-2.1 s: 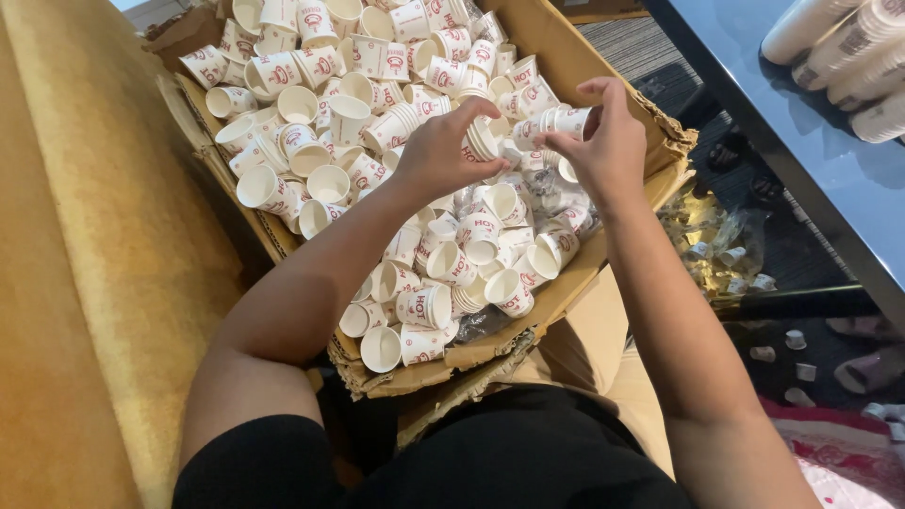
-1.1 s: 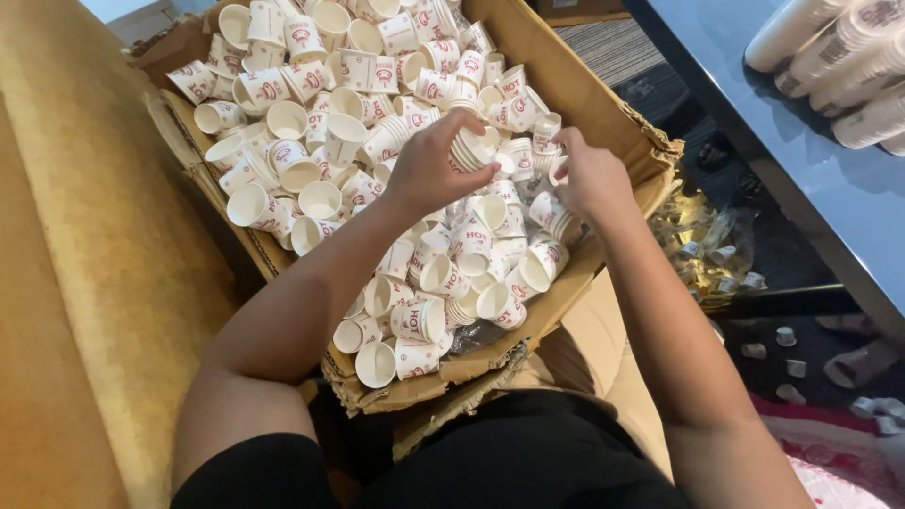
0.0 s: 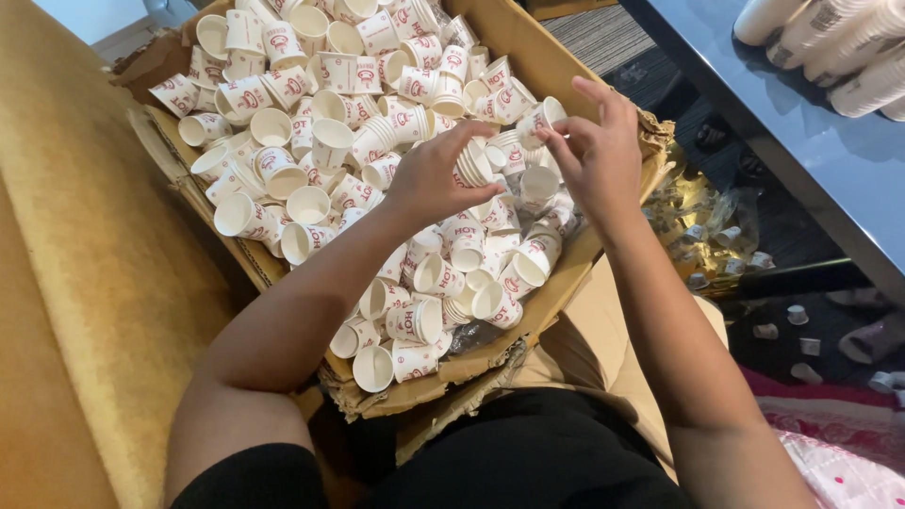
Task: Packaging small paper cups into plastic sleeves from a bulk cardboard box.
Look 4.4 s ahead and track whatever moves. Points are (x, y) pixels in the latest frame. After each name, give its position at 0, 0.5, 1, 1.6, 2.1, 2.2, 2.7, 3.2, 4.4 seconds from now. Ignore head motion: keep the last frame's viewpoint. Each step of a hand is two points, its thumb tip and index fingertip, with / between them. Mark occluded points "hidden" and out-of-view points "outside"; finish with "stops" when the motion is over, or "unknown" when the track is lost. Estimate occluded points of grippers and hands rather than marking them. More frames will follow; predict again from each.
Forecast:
stack of nested paper cups: (474, 161) (464, 157) (487, 163) (477, 168) (459, 137) (456, 145) (472, 154) (461, 140) (462, 142)
left hand: (500, 189)/(488, 130) (496, 177)/(477, 136) (505, 207)/(504, 123) (504, 201)/(496, 135) (488, 161)/(468, 101) (487, 167)/(469, 106) (494, 189)/(495, 98) (490, 162)/(470, 101) (485, 170)/(477, 107)
right hand: (536, 147)/(555, 146) (528, 194)/(537, 153) (500, 167)/(520, 123) (520, 147)/(533, 114) (474, 225)/(464, 197) (487, 223)/(482, 194) (501, 150)/(503, 148) (510, 219)/(497, 197) (524, 172)/(521, 141)

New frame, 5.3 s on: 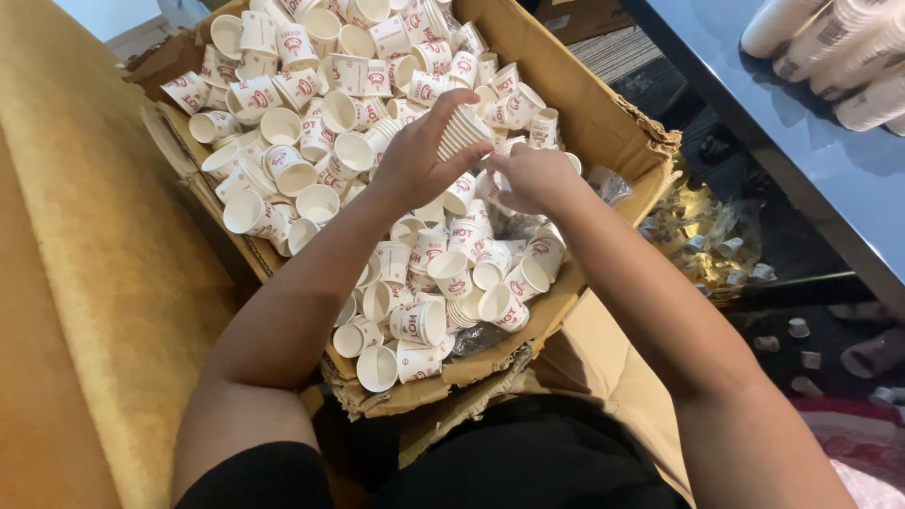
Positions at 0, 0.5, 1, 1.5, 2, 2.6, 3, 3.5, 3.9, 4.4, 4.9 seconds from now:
stack of nested paper cups: (461, 133) (467, 139) (469, 140) (465, 118) (474, 133) (467, 116) (468, 139) (475, 137) (459, 117) (470, 140) (458, 112)
white paper cup with red print: hidden hidden hidden hidden hidden hidden (526, 199) (526, 199) (516, 214) (522, 113) hidden
left hand: (487, 146)/(469, 93) (493, 158)/(479, 102) (499, 170)/(483, 83) (495, 140)/(475, 82) (491, 165)/(489, 78) (490, 148)/(486, 78) (486, 168)/(501, 98) (487, 166)/(499, 88) (481, 147)/(471, 78) (489, 175)/(508, 91) (479, 145)/(482, 75)
right hand: (503, 190)/(489, 168) (509, 182)/(509, 173) (496, 132)/(503, 133) (511, 170)/(507, 129) (505, 124)/(512, 82) (517, 157)/(511, 111) (514, 152)/(531, 103) (502, 143)/(504, 74) (511, 227)/(507, 203) (535, 107)/(523, 95) (501, 136)/(499, 124)

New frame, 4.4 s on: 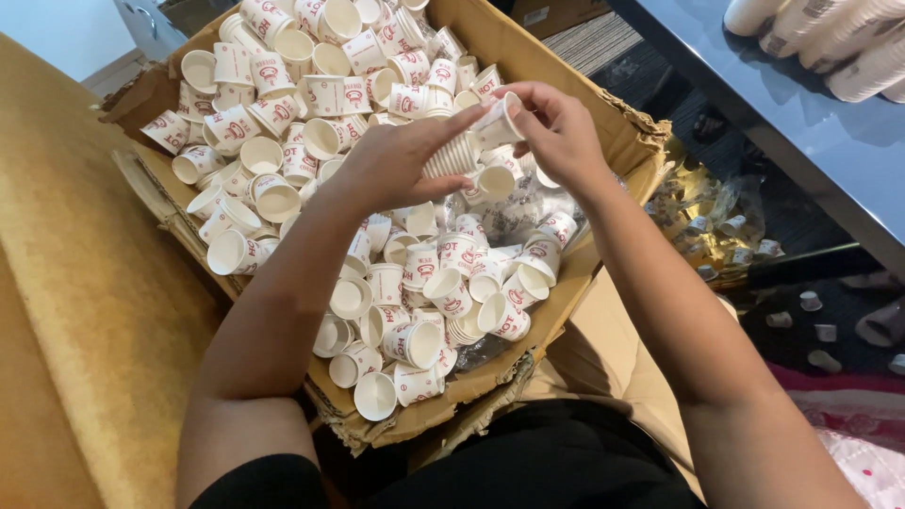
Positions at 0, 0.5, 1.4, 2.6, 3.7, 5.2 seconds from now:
stack of nested paper cups: (448, 154) (434, 128) (445, 135) (445, 154) (449, 144) (442, 139)
left hand: (470, 186)/(481, 103) (457, 158)/(454, 90) (464, 169)/(468, 108) (463, 178)/(465, 96) (467, 178)/(466, 112) (461, 165)/(456, 91)
right hand: (511, 115)/(498, 105) (480, 147)/(477, 135) (488, 130)/(487, 80) (466, 109)/(462, 81) (471, 167)/(483, 125) (496, 146)/(508, 102)

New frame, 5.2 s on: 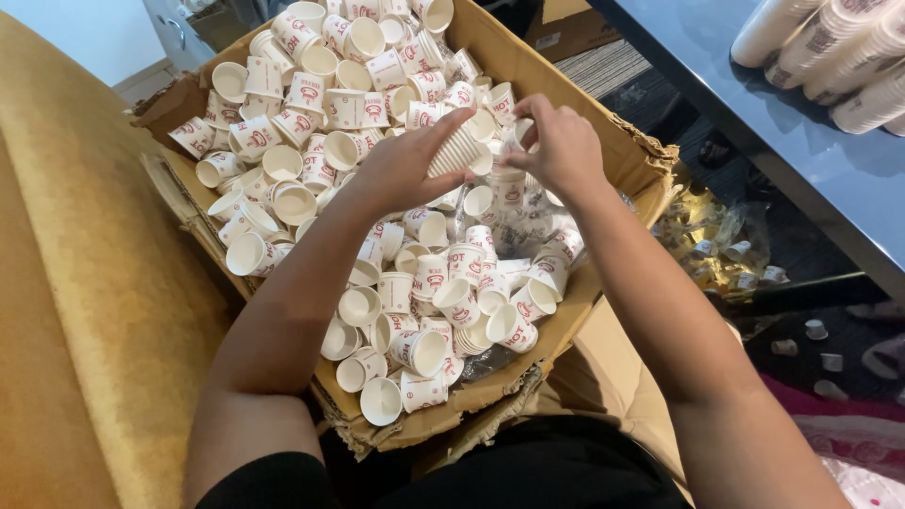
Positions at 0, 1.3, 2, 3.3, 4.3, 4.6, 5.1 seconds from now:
stack of nested paper cups: (455, 151) (457, 153) (456, 152) (462, 159) (471, 149) (488, 167) (895, 148)
left hand: (473, 177)/(471, 106) (473, 183)/(475, 111) (472, 179)/(474, 107) (475, 194)/(481, 106) (481, 187)/(478, 95) (482, 168)/(482, 116) (586, 171)/(594, 158)
right hand: (508, 160)/(520, 117) (490, 130)/(481, 91) (506, 173)/(519, 166) (514, 129)/(507, 116) (510, 107)/(496, 119) (468, 227)/(482, 113) (836, 180)/(873, 115)

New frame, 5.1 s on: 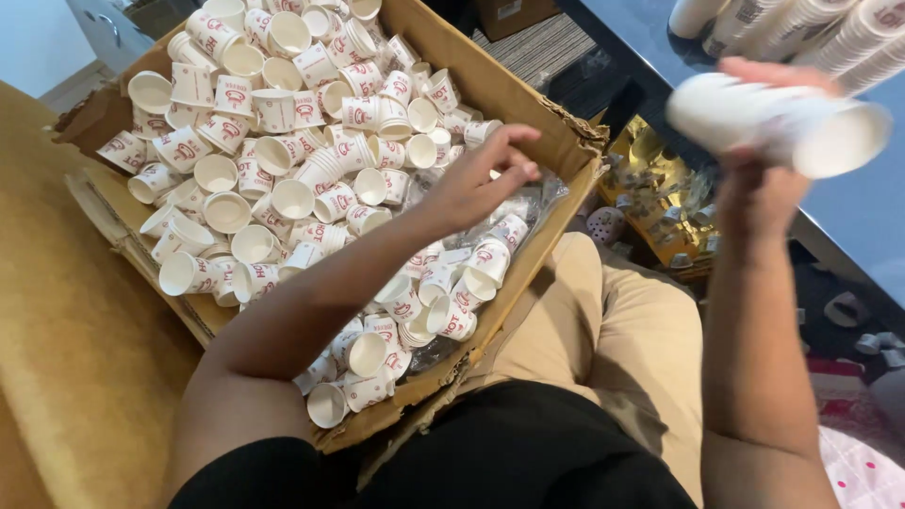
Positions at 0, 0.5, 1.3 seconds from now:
stack of nested paper cups: (775, 124) (856, 123) (851, 114)
clear plastic sleeve: (516, 205) (501, 205) (463, 177)
left hand: (511, 160)/(523, 146) (479, 204)/(467, 190) (454, 151)/(422, 142)
right hand: (732, 158)/(770, 88) (840, 132)/(898, 101) (473, 215)/(479, 174)

